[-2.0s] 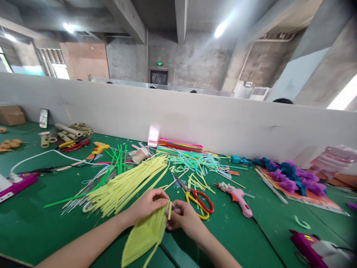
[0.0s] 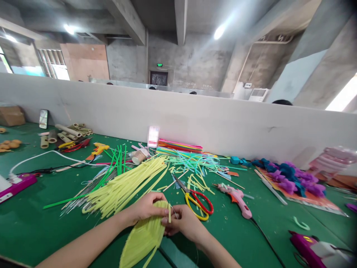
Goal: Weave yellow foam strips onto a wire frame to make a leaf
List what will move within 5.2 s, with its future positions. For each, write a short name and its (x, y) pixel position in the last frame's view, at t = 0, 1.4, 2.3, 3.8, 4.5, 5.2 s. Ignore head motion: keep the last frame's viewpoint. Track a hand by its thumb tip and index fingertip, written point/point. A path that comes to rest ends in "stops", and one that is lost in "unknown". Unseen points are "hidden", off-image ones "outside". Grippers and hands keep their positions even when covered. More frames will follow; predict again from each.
yellow woven leaf on wire frame: (144, 235) (143, 234) (143, 235) (145, 234) (147, 231) (170, 193)
left hand: (171, 213)/(166, 208) (168, 202)/(165, 206) (169, 204)/(165, 207) (168, 201)/(164, 205) (169, 201)/(166, 204) (164, 203)/(164, 200)
right hand: (161, 221)/(166, 221) (170, 205)/(169, 208) (169, 204)/(169, 212) (169, 203)/(171, 211) (173, 199)/(173, 208) (192, 185)/(191, 192)

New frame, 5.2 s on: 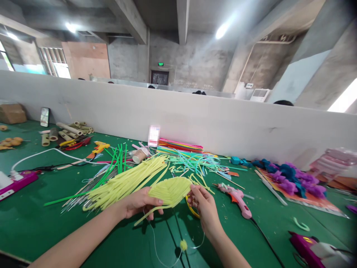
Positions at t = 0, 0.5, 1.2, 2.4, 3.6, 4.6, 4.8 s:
yellow woven leaf on wire frame: (170, 191) (161, 169) (154, 175) (151, 173) (161, 185) (165, 191) (164, 191)
left hand: (164, 202)/(164, 199) (157, 182)/(157, 190) (160, 185)/(163, 185) (154, 175)/(164, 177) (166, 195)/(171, 196) (169, 200)/(174, 203) (169, 198)/(173, 199)
right hand: (193, 184)/(191, 191) (182, 193)/(176, 190) (174, 197)/(165, 204) (175, 197)/(175, 187) (171, 205)/(169, 195) (173, 201)/(168, 205) (175, 197)/(168, 202)

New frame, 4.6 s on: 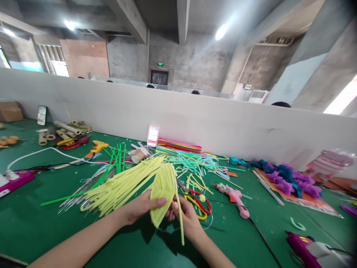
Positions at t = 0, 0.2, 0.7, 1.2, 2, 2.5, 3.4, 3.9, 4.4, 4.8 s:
yellow woven leaf on wire frame: (163, 191) (163, 191) (163, 191) (163, 190) (164, 191) (164, 190) (164, 190) (162, 184) (161, 182) (159, 180)
left hand: (168, 200)/(173, 203) (167, 198)/(172, 199) (168, 200)/(172, 198) (168, 198)/(171, 197) (168, 198)/(168, 199) (168, 198)/(168, 199) (167, 197)/(167, 199) (165, 192)/(166, 194) (165, 189)/(166, 195) (163, 186)/(164, 188)
right hand: (172, 201)/(166, 205) (174, 198)/(167, 202) (171, 201)/(170, 205) (170, 203)/(169, 202) (168, 207)/(167, 211) (167, 208)/(165, 210) (166, 209)/(160, 211) (164, 204)/(159, 213) (165, 203)/(164, 204) (159, 214)/(163, 201)

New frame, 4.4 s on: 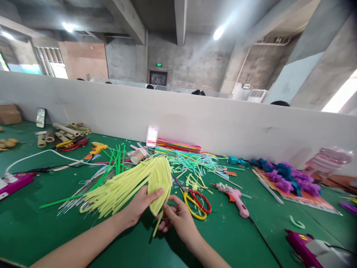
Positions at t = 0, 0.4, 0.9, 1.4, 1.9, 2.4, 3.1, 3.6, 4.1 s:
yellow woven leaf on wire frame: (160, 182) (158, 180) (155, 174) (152, 176) (151, 176) (152, 176) (152, 176) (157, 186) (175, 233)
left hand: (164, 189)/(165, 195) (162, 186)/(163, 188) (162, 187)/(163, 183) (164, 190)/(165, 189) (164, 190)/(165, 187) (166, 193)/(164, 193) (166, 196)/(164, 199) (166, 199)/(168, 195) (167, 214)/(172, 209)
right hand: (164, 203)/(163, 205) (158, 215)/(162, 202) (166, 200)/(165, 204) (165, 201)/(164, 207) (166, 200)/(163, 205) (167, 199)/(166, 203) (165, 201)/(161, 208) (165, 200)/(164, 206) (171, 210)/(169, 205)

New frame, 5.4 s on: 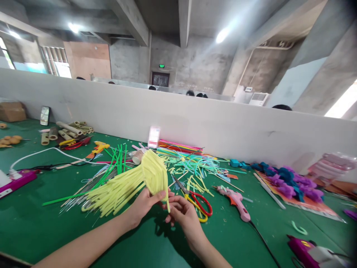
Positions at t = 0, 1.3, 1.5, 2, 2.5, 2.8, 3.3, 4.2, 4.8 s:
yellow woven leaf on wire frame: (155, 173) (158, 176) (155, 178) (155, 178) (155, 181) (155, 182) (163, 192) (158, 189) (165, 199)
left hand: (167, 191)/(171, 192) (170, 195)/(174, 198) (166, 190)/(170, 190) (166, 191)/(169, 189) (166, 193)/(164, 189) (166, 194)/(163, 189) (169, 208)/(172, 200) (165, 201)/(166, 197) (165, 210)/(167, 193)
right hand: (168, 204)/(168, 203) (169, 202)/(169, 209) (169, 202)/(169, 208) (168, 202)/(168, 208) (162, 210)/(164, 216) (161, 214)/(160, 216) (176, 198)/(172, 194) (171, 204)/(165, 196) (172, 207)/(166, 206)

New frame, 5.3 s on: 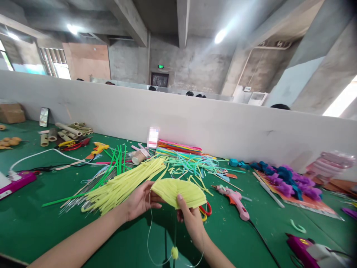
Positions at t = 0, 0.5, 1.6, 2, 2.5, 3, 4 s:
yellow woven leaf on wire frame: (178, 193) (171, 198) (170, 198) (169, 199) (169, 199) (167, 199) (162, 189)
left hand: (159, 183)/(165, 189) (170, 203)/(168, 217) (168, 202)/(167, 214) (168, 211)/(170, 221) (166, 211)/(169, 218) (171, 215)/(172, 224) (165, 198)/(167, 204)
right hand: (179, 195)/(177, 205) (171, 202)/(170, 216) (169, 203)/(164, 217) (169, 204)/(163, 221) (169, 202)/(165, 222) (168, 205)/(163, 225) (170, 202)/(170, 221)

